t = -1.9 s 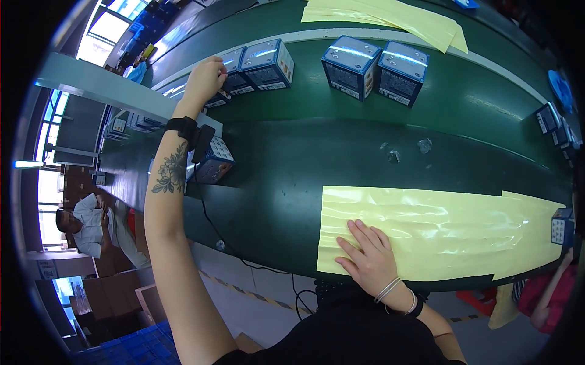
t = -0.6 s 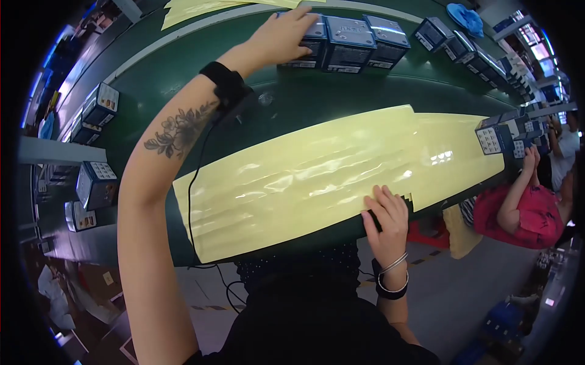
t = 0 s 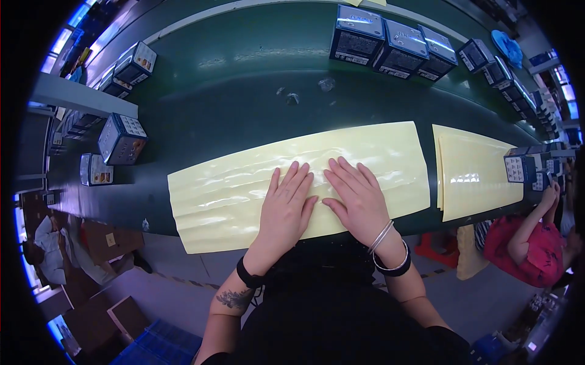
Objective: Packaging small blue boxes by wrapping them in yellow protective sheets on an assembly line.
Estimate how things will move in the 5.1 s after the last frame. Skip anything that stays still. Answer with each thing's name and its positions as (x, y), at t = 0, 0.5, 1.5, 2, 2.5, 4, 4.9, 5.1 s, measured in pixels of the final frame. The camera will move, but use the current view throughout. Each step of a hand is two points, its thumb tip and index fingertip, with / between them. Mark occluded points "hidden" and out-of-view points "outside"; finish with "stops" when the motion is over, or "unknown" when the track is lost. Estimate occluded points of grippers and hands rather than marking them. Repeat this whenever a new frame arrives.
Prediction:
glossy yellow sheet: (297, 182) (301, 186) (309, 182) (317, 186) (336, 185) (353, 187) (362, 184) (362, 185)
left hand: (314, 198)/(312, 175) (326, 197)/(327, 185) (323, 204)/(329, 195) (326, 38)/(325, 30) (330, 40)/(333, 27) (358, 150)/(357, 140) (364, 52)/(372, 41) (358, 145)/(366, 131)
right hand: (329, 202)/(329, 174) (331, 207)/(341, 186) (335, 206)/(346, 180) (338, 208)/(350, 184) (352, 205)/(363, 183) (373, 204)/(382, 191) (378, 201)/(387, 187) (382, 201)/(390, 188)

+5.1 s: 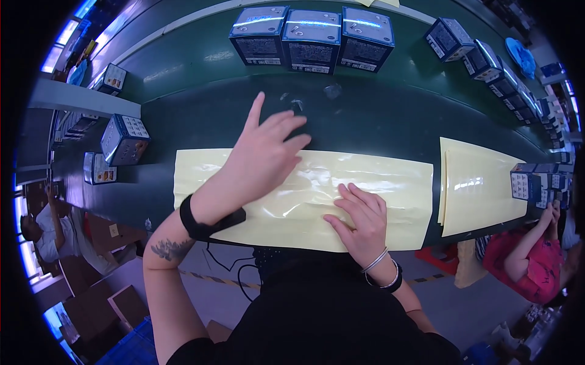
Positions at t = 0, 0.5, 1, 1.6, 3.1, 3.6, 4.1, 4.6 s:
glossy yellow sheet: (304, 199) (312, 198) (312, 201) (307, 195) (269, 182) (270, 183) (279, 189) (282, 188)
left hand: (296, 156)/(305, 139) (299, 211)/(309, 194) (301, 217)/(305, 211) (345, 51)/(340, 45) (390, 205)/(396, 196) (390, 206)/(393, 201) (392, 208)/(399, 200) (326, 180)/(323, 173)
right hand: (328, 217)/(339, 203) (340, 218)/(351, 206) (346, 215)/(356, 203) (339, 216)/(349, 204) (393, 208)/(403, 194) (395, 208)/(404, 194) (401, 207)/(410, 192) (392, 214)/(404, 194)

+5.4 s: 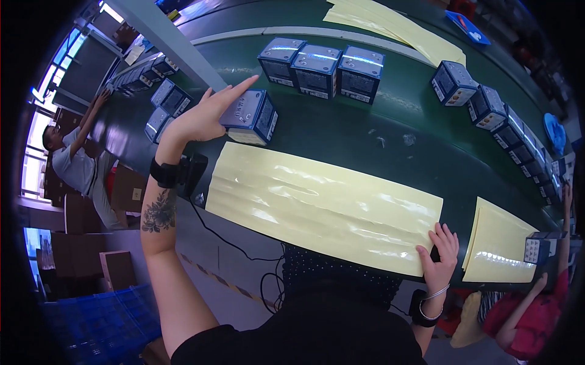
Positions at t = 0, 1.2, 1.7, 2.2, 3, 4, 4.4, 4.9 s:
glossy yellow sheet: (322, 208) (322, 208) (322, 208) (322, 208) (322, 208) (341, 211) (346, 215) (354, 221)
small blue box: (250, 117) (284, 113) (284, 113) (284, 113) (320, 111) (434, 89) stops
left hand: (230, 129)/(249, 82) (267, 149)/(266, 132) (273, 138)/(267, 127) (277, 131)/(276, 122) (318, 110)/(322, 69) (421, 259)/(436, 245) (428, 259)/(439, 250) (427, 260)/(435, 257)

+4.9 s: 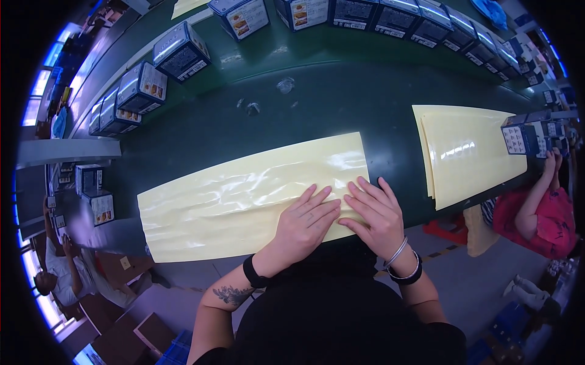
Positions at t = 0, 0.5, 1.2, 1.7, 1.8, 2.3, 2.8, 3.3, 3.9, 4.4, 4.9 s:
glossy yellow sheet: (258, 201) (266, 183) (286, 174) (286, 174) (286, 174) (286, 174) (296, 172) (283, 171) (285, 167) (284, 165) (288, 172)
left hand: (332, 216)/(338, 209) (283, 146)/(280, 130) (237, 27)/outside (237, 33)/(234, 22) (236, 30)/(235, 19) (239, 21)/(238, 8) (275, 138)/(286, 100) (321, 184)/(318, 166) (322, 184)/(324, 173) (323, 188)/(326, 173) (329, 202)/(331, 181)
right hand: (342, 222)/(347, 196) (351, 211)/(358, 188) (358, 207)/(365, 187) unknown

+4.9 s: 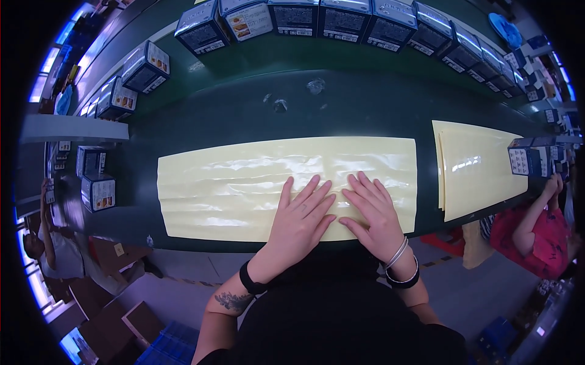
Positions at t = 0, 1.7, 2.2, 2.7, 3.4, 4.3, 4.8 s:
glossy yellow sheet: (288, 188) (297, 213) (292, 205) (300, 178) stops
small blue box: (247, 18) (247, 18) (247, 18) (247, 18) (202, 28) (207, 32) (293, 25)
small blue box: (295, 16) (295, 16) (295, 16) (295, 16) (295, 16) (243, 17) (334, 20)
small blue box: (344, 19) (344, 19) (344, 19) (344, 19) (344, 19) (288, 13) (389, 22)
small blue box: (390, 26) (390, 26) (390, 26) (390, 26) (390, 26) (338, 16) (439, 28)
left hand: (330, 216)/(333, 195) (340, 238)/(341, 235) (275, 151)/(273, 145) (202, 20)/(197, 19) outside/(190, 3) (188, 3)/(175, 25) outside/(237, 15)

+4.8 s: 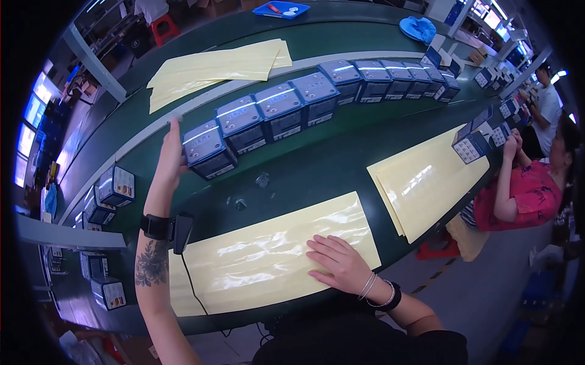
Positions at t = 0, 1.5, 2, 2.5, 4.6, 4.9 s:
small blue box: (242, 125) (253, 121) stops
small blue box: (280, 111) (265, 113) stops
left hand: (176, 116)/(177, 131) (218, 145)/(218, 140) (217, 158)/(216, 152) (211, 164)/(211, 153) (185, 162)/(182, 152) (187, 215)/(181, 189)

